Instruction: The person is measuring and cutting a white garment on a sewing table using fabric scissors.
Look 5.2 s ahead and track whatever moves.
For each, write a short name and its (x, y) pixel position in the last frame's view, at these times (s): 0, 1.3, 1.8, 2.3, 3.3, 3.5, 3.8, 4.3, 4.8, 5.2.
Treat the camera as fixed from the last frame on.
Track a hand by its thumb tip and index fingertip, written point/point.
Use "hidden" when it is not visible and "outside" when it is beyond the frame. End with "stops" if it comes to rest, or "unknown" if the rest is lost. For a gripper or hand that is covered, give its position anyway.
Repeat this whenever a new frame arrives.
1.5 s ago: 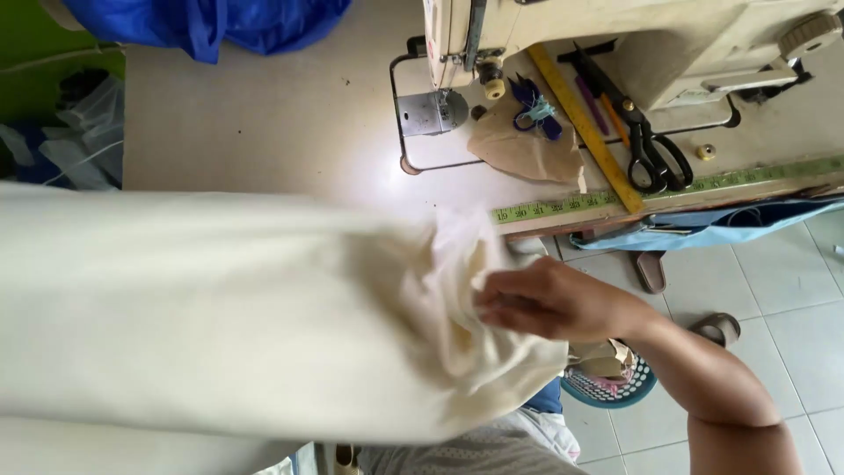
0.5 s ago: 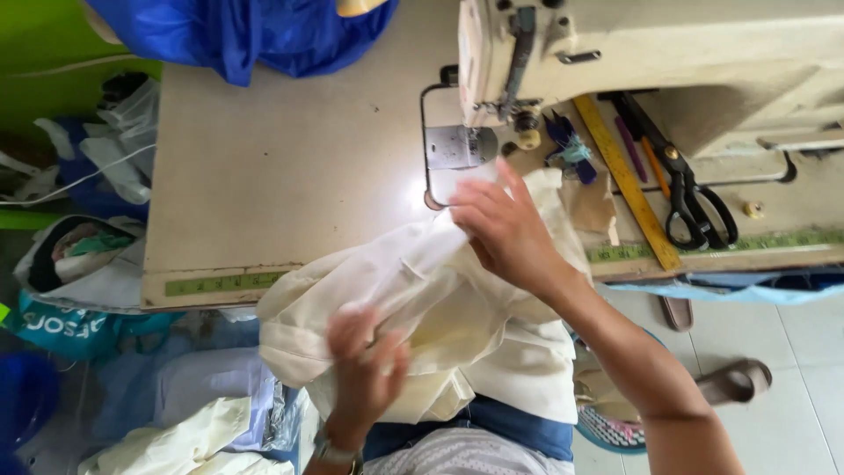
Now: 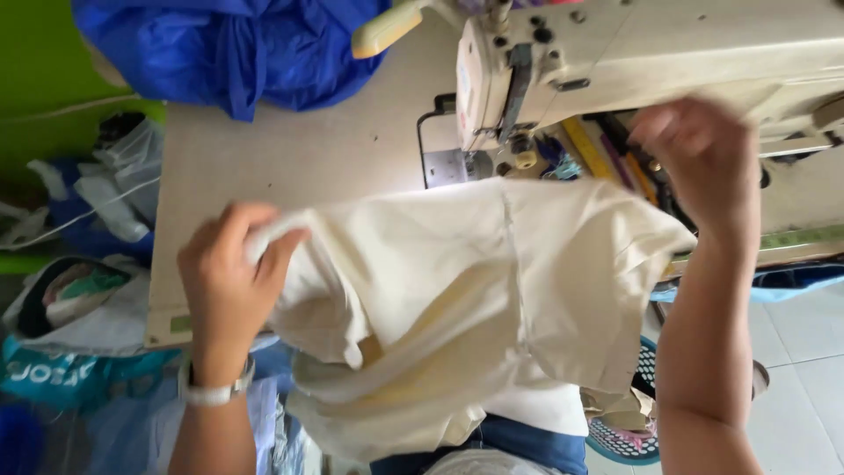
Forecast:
white shirt with round badge: (455, 297) (417, 290) (384, 281) (296, 211) (337, 204) (340, 214) (333, 218) (322, 217) (319, 225) (318, 223)
black fabric scissors: (646, 174) (646, 174) (646, 174) (646, 174) (659, 166) (665, 177) (674, 173) (676, 307) (550, 330) (532, 338)
left hand: (304, 229)/(272, 217) (332, 166)/(332, 172) (170, 171)/(182, 166) (69, 114)/(76, 110) (487, 255)/(470, 231) (479, 272)/(478, 244) (466, 288)/(475, 259) (462, 283)/(459, 267) (441, 276)/(442, 268) (433, 285)/(433, 284)
right hand: (641, 117)/(635, 125) (668, 233)/(677, 224) (450, 335)/(441, 340) (488, 236)/(471, 238) (671, 207)/(677, 190) (682, 223)/(688, 195) (695, 226)/(700, 209) (682, 366)/(666, 360) (566, 366)/(578, 379) (549, 378)/(559, 388)

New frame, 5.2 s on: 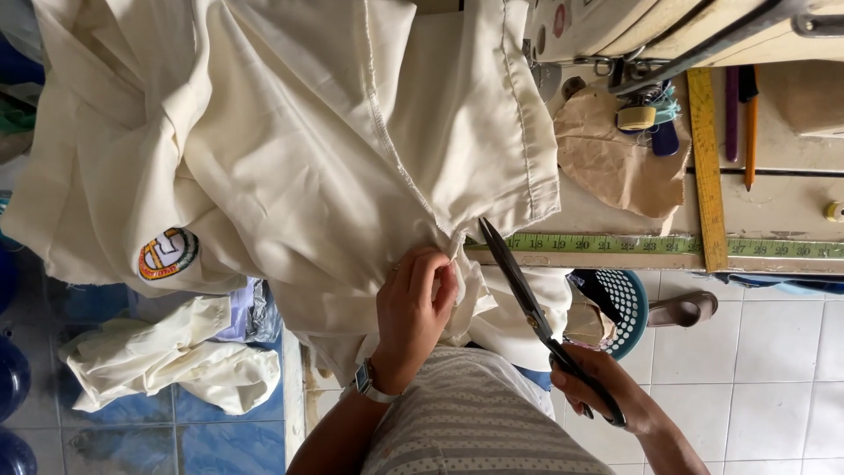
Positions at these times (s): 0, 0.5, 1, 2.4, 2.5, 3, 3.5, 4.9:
white shirt with round badge: (290, 152) (285, 154) (290, 151) (297, 148) (299, 147) (321, 156) (319, 164) (297, 156)
black fabric scissors: (543, 330) (545, 332) (530, 325) (676, 249) (714, 226) (733, 173) (725, 181) (725, 181)
left hand: (443, 264)/(445, 267) (427, 267)/(429, 255) (428, 257)/(422, 241) (468, 271)/(469, 244) (467, 267)/(471, 242) (461, 275)/(484, 251) (473, 277)/(483, 253) (443, 281)/(460, 263)
right hand: (550, 378)/(557, 387) (550, 381)/(561, 390) (536, 374)/(551, 383) (652, 303)/(673, 310) (680, 271)/(704, 292) (699, 238)/(739, 215) (640, 173)/(659, 156) (606, 222)/(636, 188)

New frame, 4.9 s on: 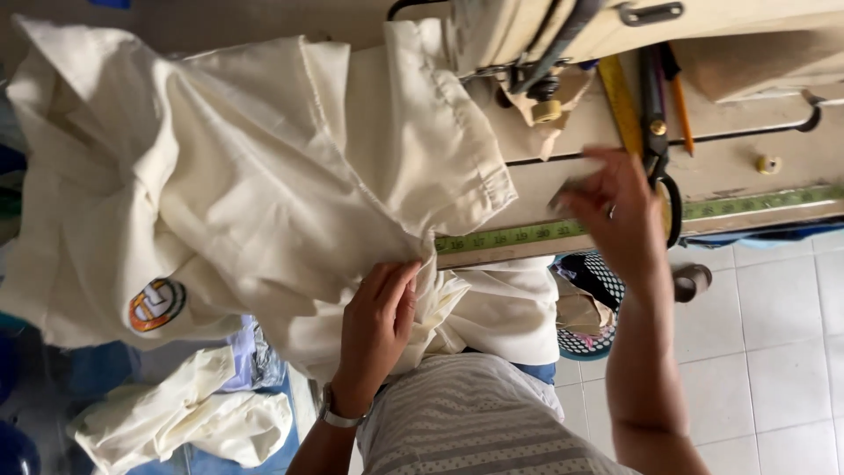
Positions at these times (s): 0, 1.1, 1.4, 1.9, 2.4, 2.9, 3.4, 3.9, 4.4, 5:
razor blade: (562, 199) (446, 251) (441, 249) (437, 247) (436, 242) (436, 238) (438, 237) (438, 237) (453, 254) (431, 269)
left hand: (410, 284)/(423, 265) (435, 225)/(427, 232) (431, 221)/(423, 230) stops
right hand: (551, 206)/(570, 172) (458, 262)/(454, 254) (460, 252)/(455, 252) (456, 258)/(452, 253) (454, 251)/(450, 249) (453, 246)/(448, 246) (450, 246)/(447, 244) (453, 245)/(453, 245) (456, 256)/(455, 255) (439, 268)/(440, 273)

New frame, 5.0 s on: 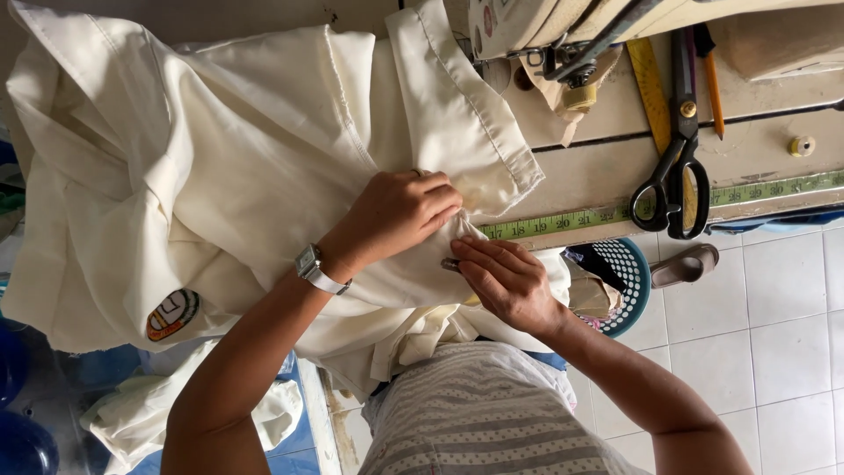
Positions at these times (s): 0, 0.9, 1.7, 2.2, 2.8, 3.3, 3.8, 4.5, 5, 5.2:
white shirt with round badge: (270, 185) (269, 188) (286, 185) (254, 204) (223, 208) (221, 203) (222, 203) (226, 202) stops
razor blade: (451, 264) (469, 221) (441, 194) (418, 171) (294, 157) (404, 239) (398, 276) (398, 270) (400, 269) (405, 265)
left hand: (451, 211)/(443, 214) (448, 212)/(448, 207) (402, 247)/(395, 228) (416, 259)/(405, 233) (369, 297)/(365, 271) (363, 266)/(368, 262) (371, 272)/(382, 283) stops
right hand: (459, 263)/(460, 268) (485, 227)/(484, 225) (507, 250)/(506, 241) (413, 180)/(417, 171) (296, 190)/(293, 191) (399, 237)/(399, 230) (416, 270)/(407, 271) (416, 270)/(411, 267) (416, 267)/(413, 268) (418, 263)/(417, 260)

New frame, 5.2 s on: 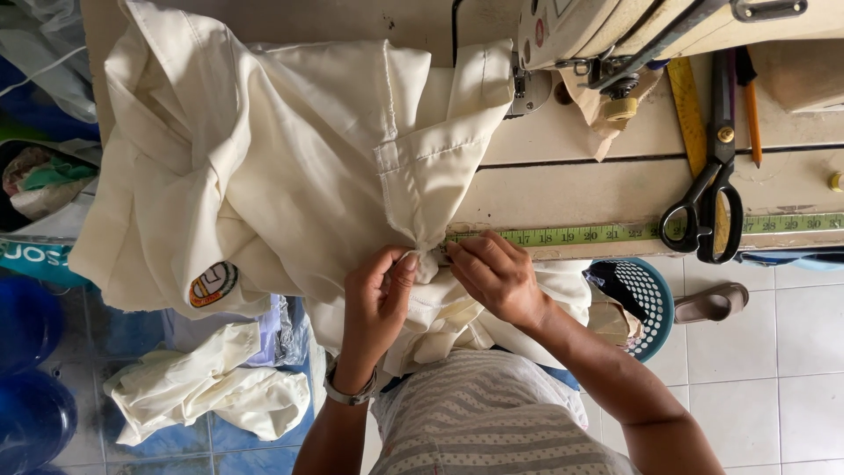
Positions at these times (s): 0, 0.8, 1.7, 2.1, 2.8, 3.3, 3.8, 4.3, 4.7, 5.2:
white shirt with round badge: (290, 175) (292, 176) (292, 180) (292, 180) (299, 183) (304, 179) (299, 182) (303, 187) stops
razor blade: (440, 255) (436, 245) (441, 229) (464, 236) (460, 263) (469, 265) (493, 251) (545, 259) (504, 224) (629, 165)
left hand: (412, 260)/(421, 271) (437, 256)/(429, 254) (434, 260)/(428, 257) (431, 264)/(424, 260) (462, 270)/(465, 284) (474, 273)/(476, 284) (477, 287)/(479, 293) (511, 313)/(494, 284) (455, 283)/(466, 279) (489, 285)/(476, 274)
right hand: (453, 253)/(452, 251) (445, 244)/(443, 236) (444, 233)/(449, 233) (465, 243)/(463, 236) (470, 260)/(464, 253) (479, 256)/(473, 249) (486, 253)/(490, 249) (524, 258)/(514, 258) (495, 233)/(496, 237) (630, 176)/(646, 157)

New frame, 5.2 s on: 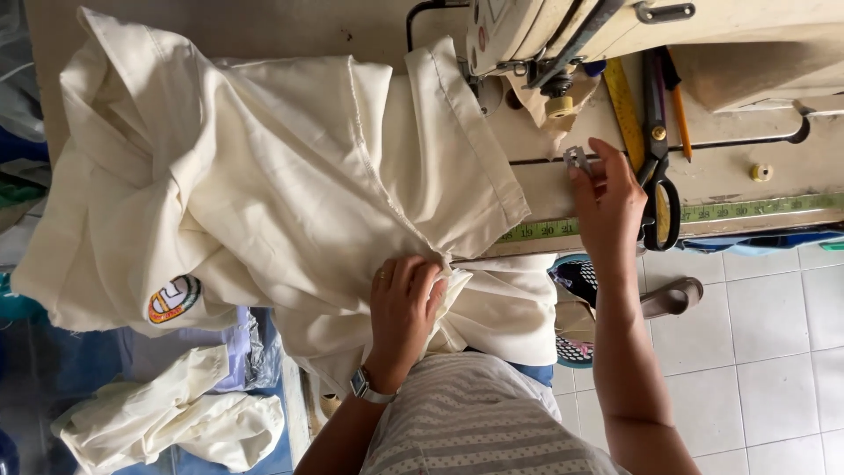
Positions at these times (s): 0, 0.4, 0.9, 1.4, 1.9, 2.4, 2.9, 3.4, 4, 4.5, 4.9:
white shirt with round badge: (264, 195) (269, 195) (264, 195) (255, 191) (248, 188) (272, 192) (258, 188) (242, 189) (240, 192) (239, 196) (246, 194)
black fabric scissors: (658, 156) (658, 156) (658, 156) (658, 156) (658, 156) (659, 162) (666, 257) (509, 323) (507, 321) (533, 316) (514, 335)
left hand: (451, 278)/(438, 268) (439, 281)/(444, 274) (382, 233)/(384, 215) (335, 192)/(293, 158) (397, 242)/(379, 225) (410, 270)/(411, 230) (408, 247)/(412, 236) (404, 257)/(405, 259) (405, 251)/(404, 259) (416, 256)/(406, 243) (402, 257)/(406, 239)
right hand: (574, 168)/(587, 149) (443, 250)/(448, 242) (442, 207)/(436, 204) (374, 145)/(381, 93) (549, 197)/(546, 177) (641, 230)/(668, 210) (657, 330)/(642, 309) (528, 369)/(541, 374) (525, 360)/(541, 374) (544, 359)/(556, 368) (533, 379)/(550, 382)

